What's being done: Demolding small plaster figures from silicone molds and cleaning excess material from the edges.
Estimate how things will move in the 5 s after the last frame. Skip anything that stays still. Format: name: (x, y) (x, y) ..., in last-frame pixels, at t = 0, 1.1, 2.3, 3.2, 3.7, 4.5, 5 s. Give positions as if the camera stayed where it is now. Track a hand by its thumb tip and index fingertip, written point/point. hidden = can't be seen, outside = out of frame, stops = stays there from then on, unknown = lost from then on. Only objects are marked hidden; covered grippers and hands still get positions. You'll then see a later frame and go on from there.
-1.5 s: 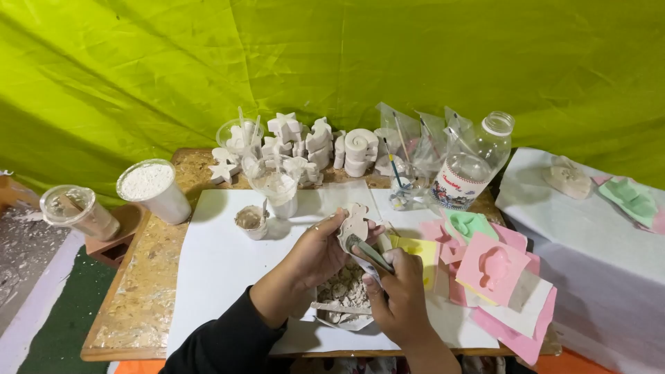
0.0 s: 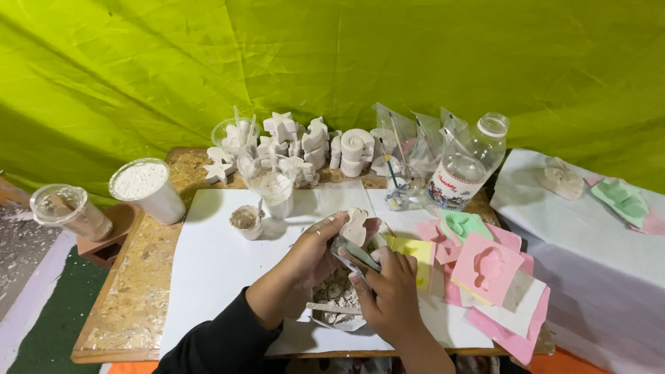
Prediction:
white plaster fish figure: (354, 228) (341, 218) (352, 214) (375, 249) (370, 240) (338, 205) (337, 203)
gray-green sandpaper piece: (356, 255) (351, 261) (410, 236) (405, 229) (405, 228) (403, 226) (407, 267)
left hand: (344, 214)/(369, 220) (327, 201)/(363, 204) (352, 224)/(355, 199) (371, 274)/(376, 223) (367, 263)/(368, 225) (343, 227)/(331, 193) (343, 225)/(328, 191)
right hand: (354, 274)/(342, 250) (348, 281)/(333, 260) (396, 255)/(413, 228) (390, 268)/(398, 246) (402, 261)/(401, 245) (389, 257)/(386, 232) (360, 212)/(359, 193)

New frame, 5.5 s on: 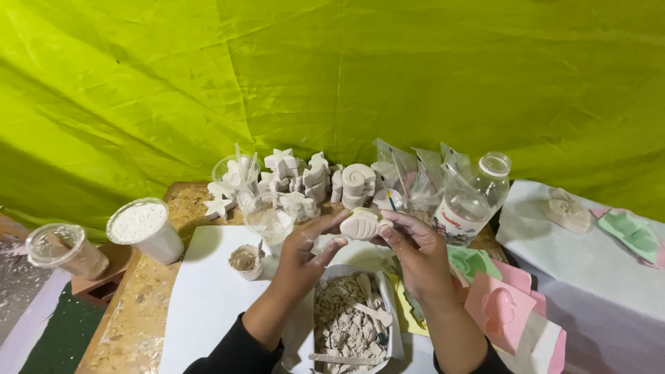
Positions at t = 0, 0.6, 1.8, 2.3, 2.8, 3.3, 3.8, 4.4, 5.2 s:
white plaster fish figure: (363, 224) (366, 231) (353, 263) (359, 245) (351, 238) (370, 221) (379, 220) (356, 241) (349, 251)
clear plastic bag: (339, 246) (339, 246) (339, 246) (339, 246) (339, 246) (339, 246) (349, 242) (326, 240) (345, 227)
left hand: (349, 241)/(347, 211) (322, 227)/(334, 224) (338, 235)/(342, 237) (319, 227)/(347, 229) (352, 261)/(343, 217) (355, 276)/(343, 254) (344, 256)/(330, 265) (344, 257)/(335, 246) (329, 229)/(326, 229)
right hand: (388, 229)/(387, 214) (393, 236)/(390, 217) (367, 260)/(372, 228) (384, 232)/(377, 218) (368, 246)/(368, 225) (387, 230)/(394, 217) (394, 234)/(406, 220) (372, 250)/(380, 233) (366, 247)/(366, 209)

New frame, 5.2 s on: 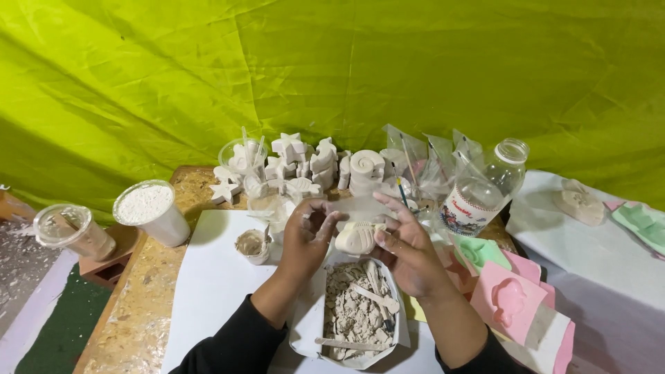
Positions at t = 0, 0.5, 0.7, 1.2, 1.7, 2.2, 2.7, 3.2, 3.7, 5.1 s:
white plaster fish figure: (359, 237) (345, 259) (346, 256) (370, 298) (377, 299) (361, 309) (413, 242) (400, 215) (386, 221) (395, 229)
clear plastic bag: (361, 210) (356, 221) (351, 227) (345, 263) (351, 252) (343, 236) (349, 251) stops
left hand: (338, 214)/(335, 214) (343, 223)/(340, 220) (338, 216)/(346, 217) (340, 220)/(370, 240) (339, 221)/(369, 256) (328, 203)/(339, 201) (350, 227)/(336, 227) (354, 229)/(341, 228) (355, 223)/(353, 224) (348, 225)/(335, 214)
right hand: (377, 232)/(377, 195) (355, 256)/(358, 199) (363, 255)/(362, 227) (387, 295)/(383, 261) (392, 304)/(388, 263) (368, 311)/(359, 285) (433, 241)/(435, 214) (415, 222)/(430, 201) (389, 232)/(406, 214) (415, 222)/(423, 204)

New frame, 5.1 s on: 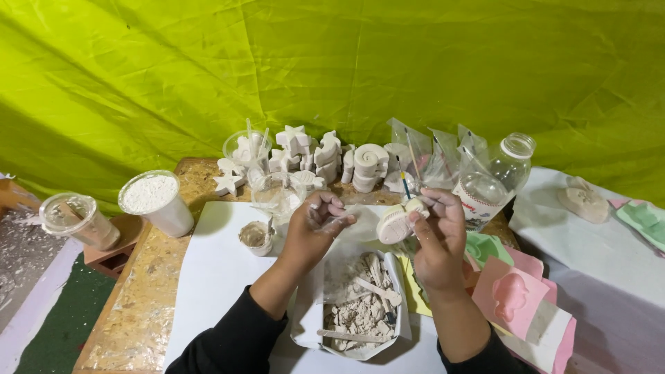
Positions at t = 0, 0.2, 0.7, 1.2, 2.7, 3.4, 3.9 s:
white plaster fish figure: (399, 222) (402, 216) (398, 207) (376, 216) (359, 221) (371, 231) (365, 238)
clear plastic bag: (353, 247) (355, 247) (356, 250) (355, 255) (353, 276) (363, 278) (359, 260)
left hand: (352, 219)/(339, 208) (347, 217)/(342, 205) (348, 218)/(350, 199) (357, 223)/(354, 209) (342, 202)/(349, 200) (358, 219)/(349, 219) (355, 216)/(351, 215)
right hand: (419, 216)/(428, 198) (418, 211)/(428, 194) (406, 215)/(425, 197) (384, 229)/(403, 208) (383, 224)/(389, 186) (393, 220)/(385, 184) (390, 223)/(379, 194)

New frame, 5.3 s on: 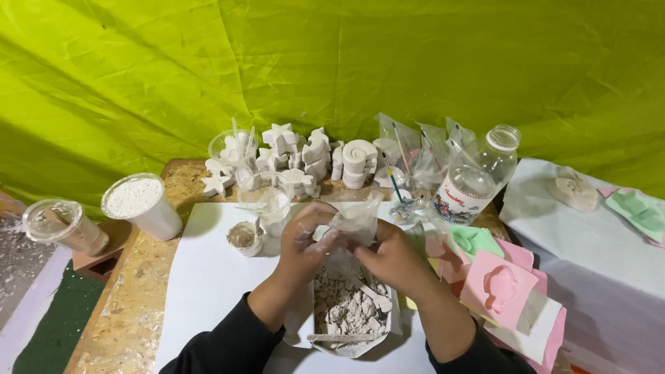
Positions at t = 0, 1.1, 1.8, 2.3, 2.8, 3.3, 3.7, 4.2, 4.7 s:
white plaster fish figure: (326, 235) (334, 210) (338, 216) (332, 215) (335, 209) (338, 218) (330, 199) (321, 203) (317, 201)
clear plastic bag: (353, 221) (372, 199) (367, 213) (355, 217) (355, 217) (354, 225) (352, 210) (344, 215) (344, 221)
left hand: (341, 225)/(341, 225) (304, 196)/(321, 198) (315, 189)/(324, 201) (302, 204)/(312, 213) (322, 200)/(319, 203) (326, 199)/(332, 202) (292, 188)/(331, 188) (289, 201)/(326, 192) (324, 209)/(321, 219)
right hand: (357, 249)/(350, 234) (418, 200)/(433, 200) (406, 206)/(404, 226) (398, 238)/(364, 206) (392, 219)/(384, 240) (391, 234)/(364, 214) (389, 242)/(370, 191) (380, 249)/(361, 201) (383, 261)/(366, 211)

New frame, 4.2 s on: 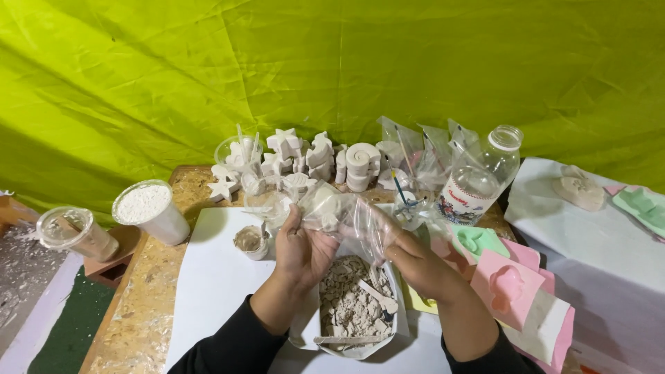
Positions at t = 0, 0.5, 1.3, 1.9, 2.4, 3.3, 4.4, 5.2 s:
white plaster fish figure: (324, 207) (320, 205) (330, 213) (329, 217) (338, 221) (339, 226) (331, 226) (331, 225)
clear plastic bag: (347, 218) (347, 224) (363, 208) (362, 192) (365, 207) (370, 219) (366, 216) (364, 216)
thin blue paintbrush: (409, 206) (409, 206) (411, 206) (412, 206) (448, 191) (403, 224) (387, 233) (383, 233)
left hand: (292, 205)/(329, 196) (327, 213)/(324, 223) (322, 203)/(339, 206) (316, 201)/(332, 216) (320, 203)/(331, 202) (331, 209)/(334, 210) (320, 204)/(332, 208) (317, 205)/(328, 211)
right hand: (383, 252)/(363, 204) (386, 263)/(368, 214) (400, 222)/(403, 185) (414, 200)/(434, 177) (517, 205)/(521, 193) (460, 202)/(455, 195) (392, 213)/(394, 207) (406, 217)/(404, 221)

